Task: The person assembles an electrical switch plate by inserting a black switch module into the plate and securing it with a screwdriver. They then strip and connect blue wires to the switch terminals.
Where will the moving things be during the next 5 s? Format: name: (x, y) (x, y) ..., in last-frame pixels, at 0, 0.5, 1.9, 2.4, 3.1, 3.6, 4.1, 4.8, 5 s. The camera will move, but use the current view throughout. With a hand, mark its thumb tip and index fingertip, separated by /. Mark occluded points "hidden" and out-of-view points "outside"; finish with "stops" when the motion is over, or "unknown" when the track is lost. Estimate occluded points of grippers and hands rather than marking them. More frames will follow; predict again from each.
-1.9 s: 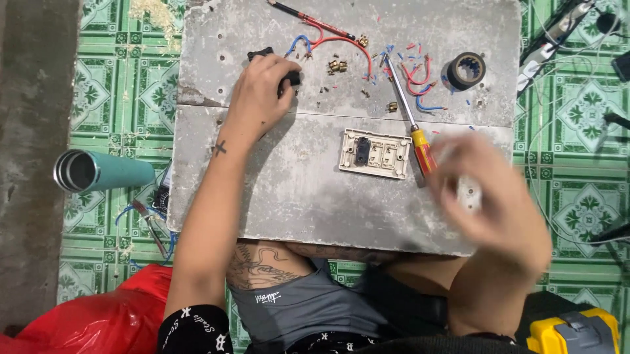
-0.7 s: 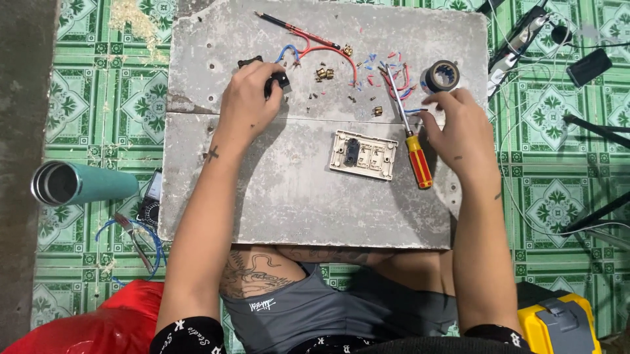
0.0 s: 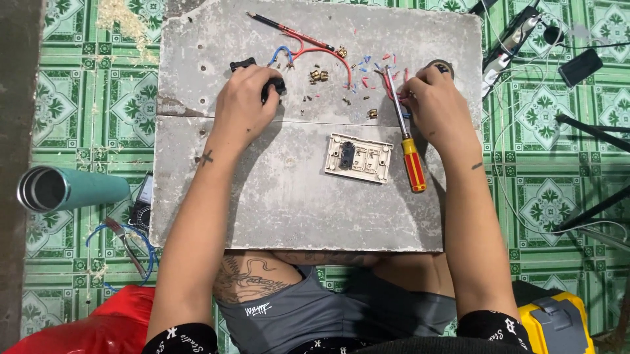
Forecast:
black electrical tape roll: (439, 69) (442, 72) (447, 79) stops
long red wire: (331, 52) (331, 52) (340, 54) (341, 41) (381, 42) stops
black switch module: (275, 87) (274, 87) (274, 91) (274, 91) (274, 91) (275, 92) (303, 73) (312, 100) (284, 96)
black switch module: (242, 64) (242, 64) (242, 62) (244, 63) (245, 64) (244, 65) (239, 56) (251, 68) (263, 77)
left hand: (271, 88)/(278, 79) (271, 88)/(277, 77) (247, 65)/(247, 44) (249, 66)/(249, 46) (251, 67)/(252, 49) (249, 64)/(252, 48) (232, 48)/(242, 37) (239, 49)/(255, 42) (257, 55)/(277, 65)
right hand: (408, 97)/(408, 90) (430, 88)/(426, 76) (361, 47)/(355, 47) (357, 44)/(362, 48) (396, 42)/(401, 40) (284, 103)/(280, 77) (313, 86)/(309, 65) (320, 108)/(318, 91) (293, 103)/(288, 85)

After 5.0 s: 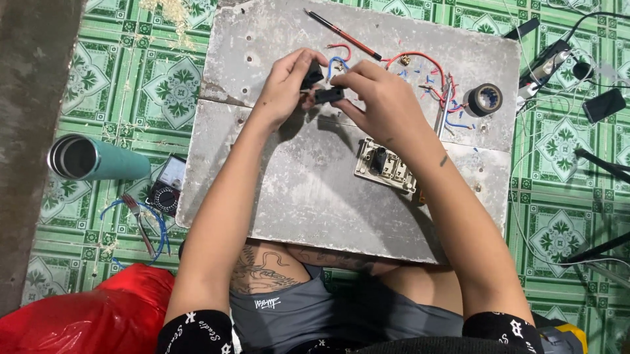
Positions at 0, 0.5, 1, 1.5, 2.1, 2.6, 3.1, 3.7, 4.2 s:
black switch module: (329, 95) (291, 67) (297, 71) (302, 74) (302, 66) stops
black switch module: (311, 75) hidden hidden hidden (291, 91) stops
left hand: (309, 53)/(326, 64) (315, 62)/(304, 62) (310, 70)/(304, 62) (318, 75)/(315, 62) (381, 167)/(385, 135) (373, 173)/(377, 146) stops
right hand: (336, 103)/(335, 85) (323, 106)/(327, 88) (334, 109)/(336, 108) (428, 106)/(422, 106) (428, 113)/(426, 104) (426, 118)/(421, 111) (431, 111)/(425, 110) (434, 115)/(432, 105) (444, 112)/(445, 95)

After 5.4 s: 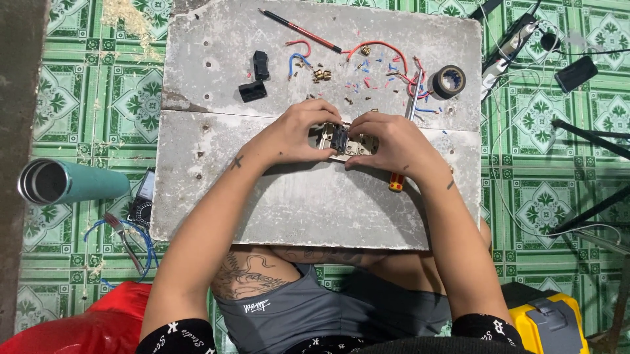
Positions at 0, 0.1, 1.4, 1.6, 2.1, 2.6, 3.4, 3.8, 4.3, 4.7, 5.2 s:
black switch module: (340, 139) (339, 138) (341, 127) (338, 125) (338, 122) (328, 107) (307, 102) (315, 104) (313, 106) (323, 118) (325, 121)
left hand: (334, 153)/(340, 125) (334, 152)/(340, 125) (337, 132)/(347, 114) (338, 128)/(351, 108) (335, 116)/(355, 108) (316, 97)/(337, 101) (303, 79)/(313, 116) (322, 108)/(322, 120) (325, 120)/(317, 117) (328, 141)/(324, 121) (328, 142)/(329, 122)
right hand: (347, 164)/(348, 138) (347, 163)/(348, 137) (353, 131)/(350, 123) (353, 128)/(349, 123) (351, 130)/(347, 121) (347, 141)/(343, 130) (366, 127)/(366, 116) (365, 119)/(365, 112) (375, 121)/(361, 118) (349, 132)/(348, 126) (347, 130)/(346, 125)

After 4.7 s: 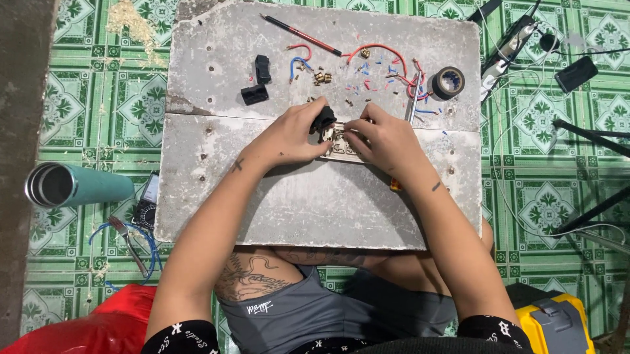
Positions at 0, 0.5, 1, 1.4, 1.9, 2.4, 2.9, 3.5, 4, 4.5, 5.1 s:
black switch module: (323, 120) (325, 122) (333, 131) (336, 133) (335, 136) (325, 142) (327, 149) (327, 151) (323, 131) (303, 111) (311, 105)
small brass terminal: hidden hidden hidden hidden hidden (374, 115) hidden hidden hidden hidden (360, 119)
left hand: (328, 142)/(324, 123) (328, 144)/(329, 124) (331, 146)/(339, 123) (331, 146)/(340, 128) (331, 147)/(331, 140) (330, 147)/(329, 140) (334, 146)/(329, 145) (329, 144)/(329, 146) (335, 118)/(328, 126) (337, 113)/(313, 108) (306, 85)/(316, 90)
right hand: (349, 134)/(348, 127) (347, 131)/(345, 127) (367, 120)/(364, 125) (367, 115)/(365, 117) (369, 115)/(371, 113) (378, 123)/(376, 117) (357, 140)/(355, 131) (358, 141)/(356, 133) (358, 141)/(355, 133) (370, 127)/(348, 112) (358, 125)/(359, 111)

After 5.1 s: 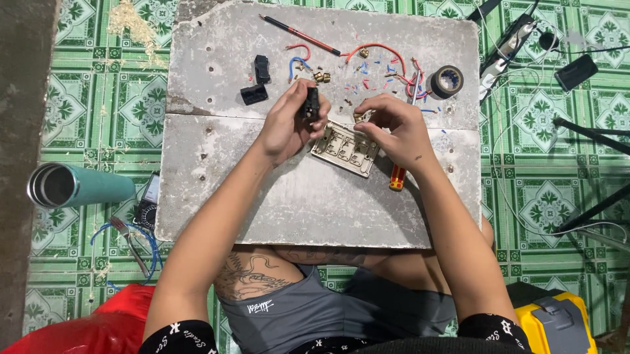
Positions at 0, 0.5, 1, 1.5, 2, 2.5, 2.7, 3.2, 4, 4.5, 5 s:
black switch module: (310, 103) (323, 108) (336, 110) (343, 113) (339, 123) (339, 126) (341, 127) (339, 129) (339, 135) (348, 129) (372, 110)
small brass terminal: (359, 117) (373, 113) (360, 113) (363, 111) (359, 117) (348, 123) (349, 125) (348, 130) (348, 139) (354, 137) hidden
left hand: (305, 84)/(315, 89) (314, 88)/(331, 87) (334, 125)/(347, 83) (330, 115)/(347, 100) (330, 110)/(347, 118) (333, 115)/(347, 126) (334, 117)/(348, 125) (330, 118)/(348, 120) (329, 119)/(337, 106) (331, 116)/(338, 93) (323, 172)/(339, 117)
right hand: (357, 123)/(358, 109) (361, 118)/(363, 104) (361, 120)/(359, 107) (366, 116)/(368, 102) (364, 117)/(365, 108) (354, 125)/(352, 124) (355, 126)/(351, 126) (352, 129)/(347, 125) (344, 149)/(344, 108) (344, 148)/(347, 109) (369, 127)/(376, 88)

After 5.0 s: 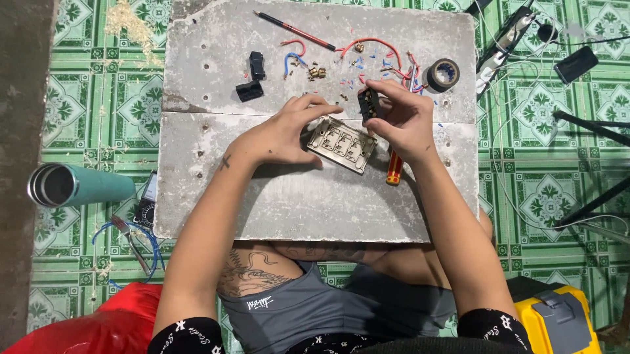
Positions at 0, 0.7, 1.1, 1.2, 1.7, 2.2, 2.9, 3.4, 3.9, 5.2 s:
black switch module: (368, 104) (352, 118) (345, 123) (344, 124) (346, 126) (344, 125) (345, 126) (339, 132) (338, 142) (339, 148)
cream switch plate: (342, 145) (332, 124) (335, 123) (335, 124) (338, 126) (334, 125) (335, 126) (342, 135) (343, 143) (350, 151)
left hand: (320, 167)/(336, 112) (329, 146)/(333, 79) (337, 148)/(342, 89) (337, 149)/(343, 91) (341, 152)/(347, 96) (339, 150)/(343, 98) (340, 151)/(346, 102) (333, 155)/(352, 99) (331, 161)/(341, 123) (333, 163)/(341, 133)
right hand: (366, 121)/(372, 82) (344, 136)/(351, 98) (337, 139)/(342, 105) (339, 140)/(343, 105) (341, 140)/(347, 107) (339, 139)/(349, 118) (344, 142)/(342, 107) (342, 149)/(339, 116) (342, 157)/(337, 129) (365, 109)/(364, 108)

